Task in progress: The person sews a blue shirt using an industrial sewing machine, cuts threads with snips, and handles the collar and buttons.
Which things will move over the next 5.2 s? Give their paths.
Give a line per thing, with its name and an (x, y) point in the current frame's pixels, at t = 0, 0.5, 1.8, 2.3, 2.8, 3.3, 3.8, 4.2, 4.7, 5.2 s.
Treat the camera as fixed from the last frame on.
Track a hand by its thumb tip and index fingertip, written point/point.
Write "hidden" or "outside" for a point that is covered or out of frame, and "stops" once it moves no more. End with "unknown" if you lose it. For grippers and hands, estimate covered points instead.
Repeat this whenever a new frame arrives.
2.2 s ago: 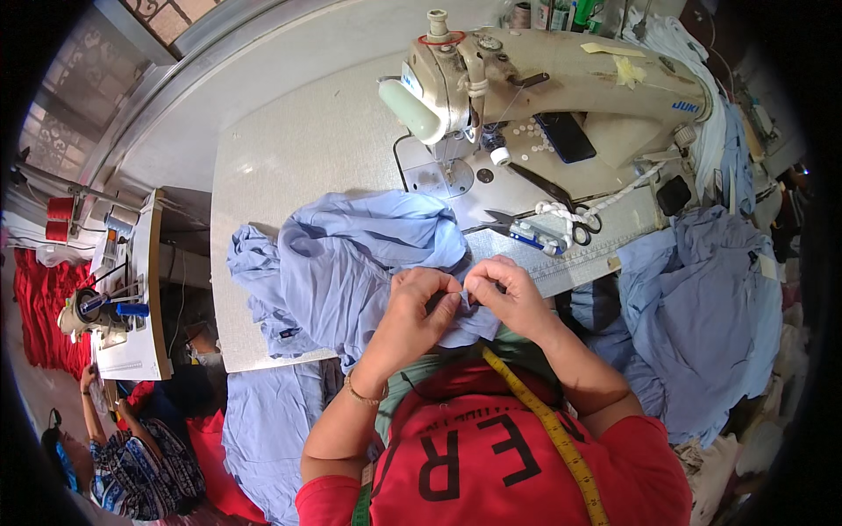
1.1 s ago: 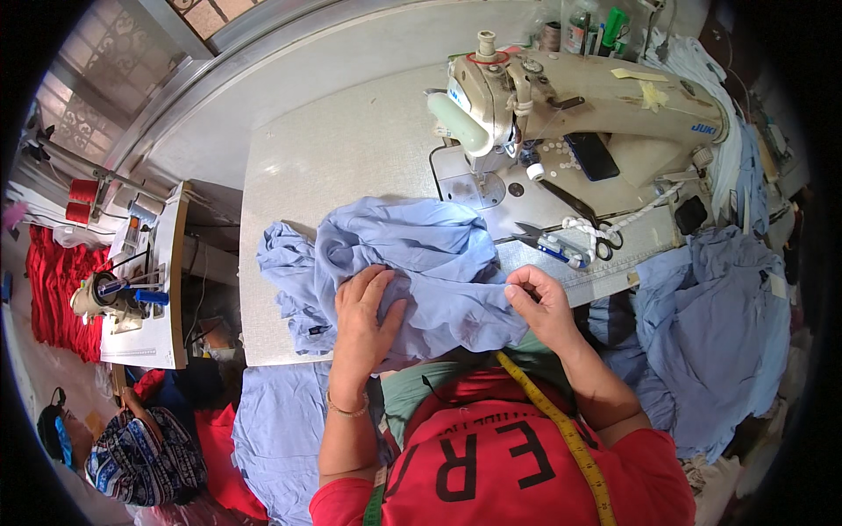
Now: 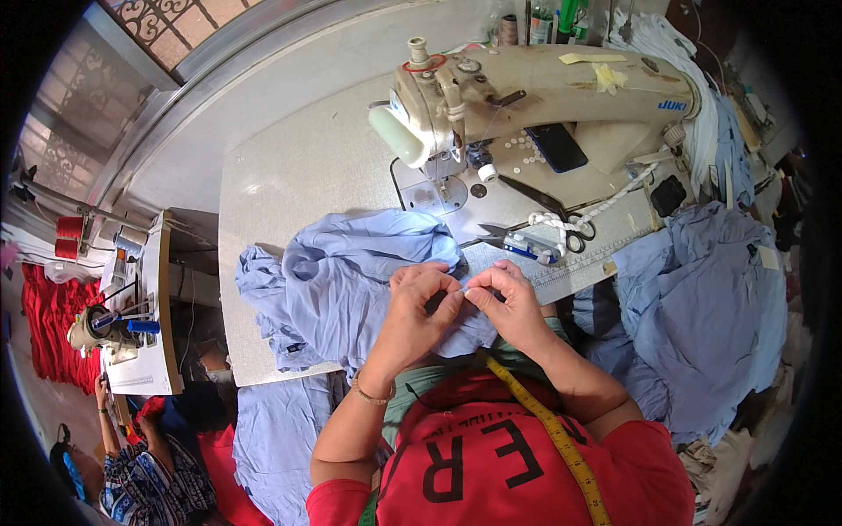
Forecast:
light blue button-up shirt: (358, 287) (338, 289) (344, 272) (343, 272) (343, 269) stops
left hand: (459, 299)/(455, 294) (388, 291)/(392, 288) (440, 232)/(436, 231) (451, 225)/(449, 222) (448, 228)/(440, 225) (443, 218)/(438, 212) (441, 206)/(439, 196) (440, 205)/(436, 188) (439, 206)/(430, 182) (458, 248)/(445, 209)
right hand: (467, 293)/(469, 292) (437, 335)/(430, 311) (466, 202)/(474, 197) (478, 242)/(463, 231) (481, 243)/(461, 231) (481, 242)/(461, 227) (479, 230)/(459, 211) (475, 221)/(455, 207) stops

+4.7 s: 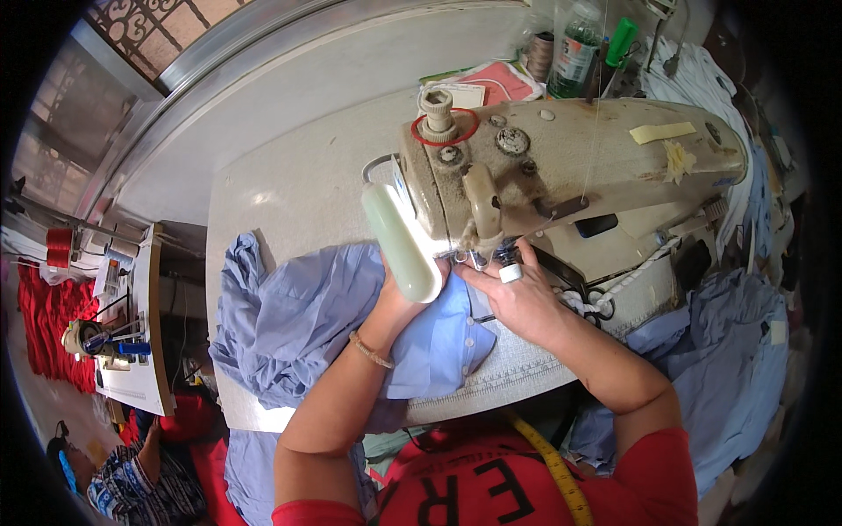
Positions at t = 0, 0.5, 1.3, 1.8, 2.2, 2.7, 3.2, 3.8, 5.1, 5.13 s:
light blue button-up shirt: (335, 323) (335, 326) (336, 326) (337, 326) (336, 325) (334, 329) (335, 326) (335, 327) (297, 358) (299, 359)
left hand: (446, 258)/(438, 229) (463, 315)/(453, 272) unknown
right hand: (488, 286)/(465, 271) (491, 280)/(463, 268) (667, 248)/(678, 219) (666, 251)/(675, 219) (660, 258)/(660, 229) (661, 257)/(660, 228) (664, 251)/(674, 220) (739, 171)/(748, 146) (629, 235)/(627, 211) (601, 265)/(597, 238)

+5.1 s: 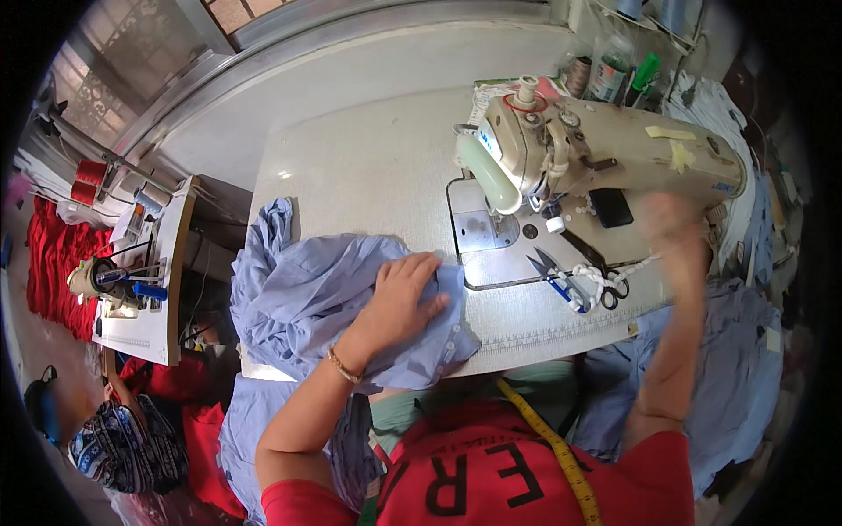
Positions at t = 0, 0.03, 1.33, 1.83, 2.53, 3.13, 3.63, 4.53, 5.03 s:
blue-handled thread snips with white cord: (556, 280) (556, 280) (501, 258) (493, 261) (484, 262) (484, 263) (477, 268) (477, 272) (478, 282)
left hand: (444, 304)/(435, 260) (444, 298)/(437, 259) (475, 239)/(472, 240) (475, 239)/(473, 240) (478, 239)/(475, 239) (471, 240)/(469, 240) (466, 244)/(463, 244) (447, 289)/(444, 279) (444, 290)/(442, 281)
right hand: (647, 225)/(646, 205) (623, 247)/(621, 224) (483, 271)/(491, 274) (477, 273)/(490, 277) (475, 275)/(484, 278) (475, 276)/(488, 263) (475, 278)/(488, 272) (479, 284)/(489, 274) (480, 294)/(491, 286)

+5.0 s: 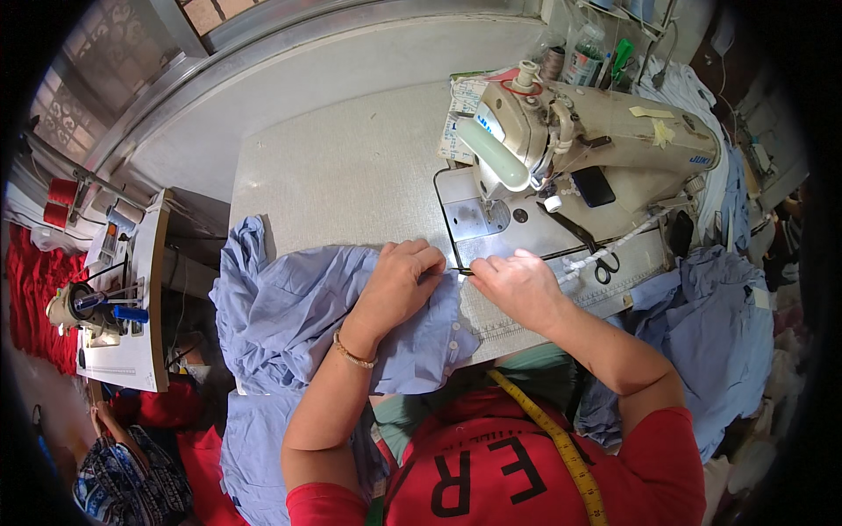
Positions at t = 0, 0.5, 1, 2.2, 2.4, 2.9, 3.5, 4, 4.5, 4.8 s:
left hand: (437, 282)/(435, 273) (444, 283)/(439, 268) (446, 269)/(447, 262) (441, 264)/(445, 268) stops
right hand: (474, 283)/(484, 273) (455, 280)/(456, 235) (459, 279)/(457, 233) (455, 280)/(456, 241) (462, 277)/(461, 265) (450, 280)/(454, 287) (449, 280)/(448, 287) (449, 283)/(448, 286) (450, 281)/(449, 286) (451, 281)/(455, 289)

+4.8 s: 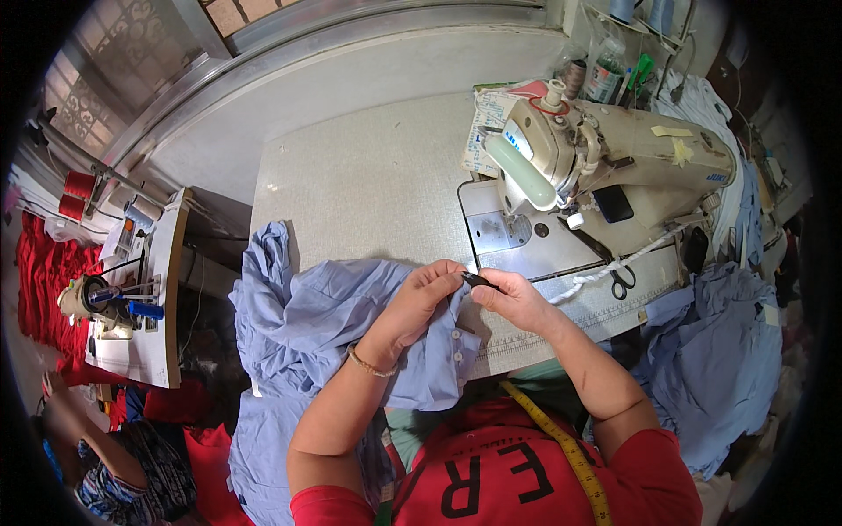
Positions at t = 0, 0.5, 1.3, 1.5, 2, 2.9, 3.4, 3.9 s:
light blue button-up shirt: (342, 323) (342, 322) (343, 324) (351, 325) (359, 328) (356, 332) (354, 344) (326, 349)
blue-handled thread snips with white cord: (482, 281) (504, 265) (518, 258) (549, 253) stops
left hand: (459, 275)/(468, 277) (459, 273)/(467, 272) (463, 286)/(462, 265) (473, 298)/(469, 272) (488, 356)/(484, 321) (463, 308)/(456, 302) (310, 351)/(291, 333) (272, 381)/(268, 357)
right hand: (472, 293)/(475, 301) (484, 278)/(489, 278) (496, 265)/(506, 254) (505, 282)/(508, 254) (484, 306)/(473, 291) (485, 310)/(478, 299) (479, 335)/(472, 318) (397, 318)/(381, 300)

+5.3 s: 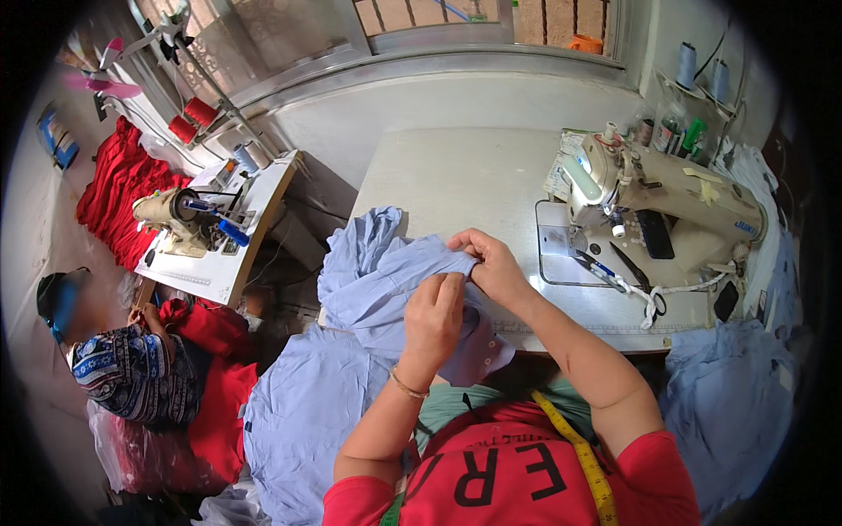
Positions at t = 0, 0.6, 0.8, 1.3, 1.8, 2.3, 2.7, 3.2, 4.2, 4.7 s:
light blue button-up shirt: (397, 289) (410, 291) (413, 290) (420, 286) (413, 282) (407, 286) (404, 288) (404, 284) (321, 302) hidden
left hand: (461, 287)/(457, 275) (456, 273)/(467, 282) (461, 292)/(468, 305) (503, 337)/(504, 319) (467, 319)/(465, 308) (452, 300)/(459, 297) (452, 303)/(456, 297) (457, 316)/(450, 304) (193, 208)/(189, 183) unknown
right hand: (470, 268)/(453, 250) (506, 286)/(488, 280) (509, 278)/(493, 272) (508, 277)/(493, 269) (496, 277)/(482, 254) (487, 270)/(473, 244) (485, 273)/(476, 243) (466, 306)/(473, 256) (404, 258)/(398, 208) (573, 200)/(539, 162)

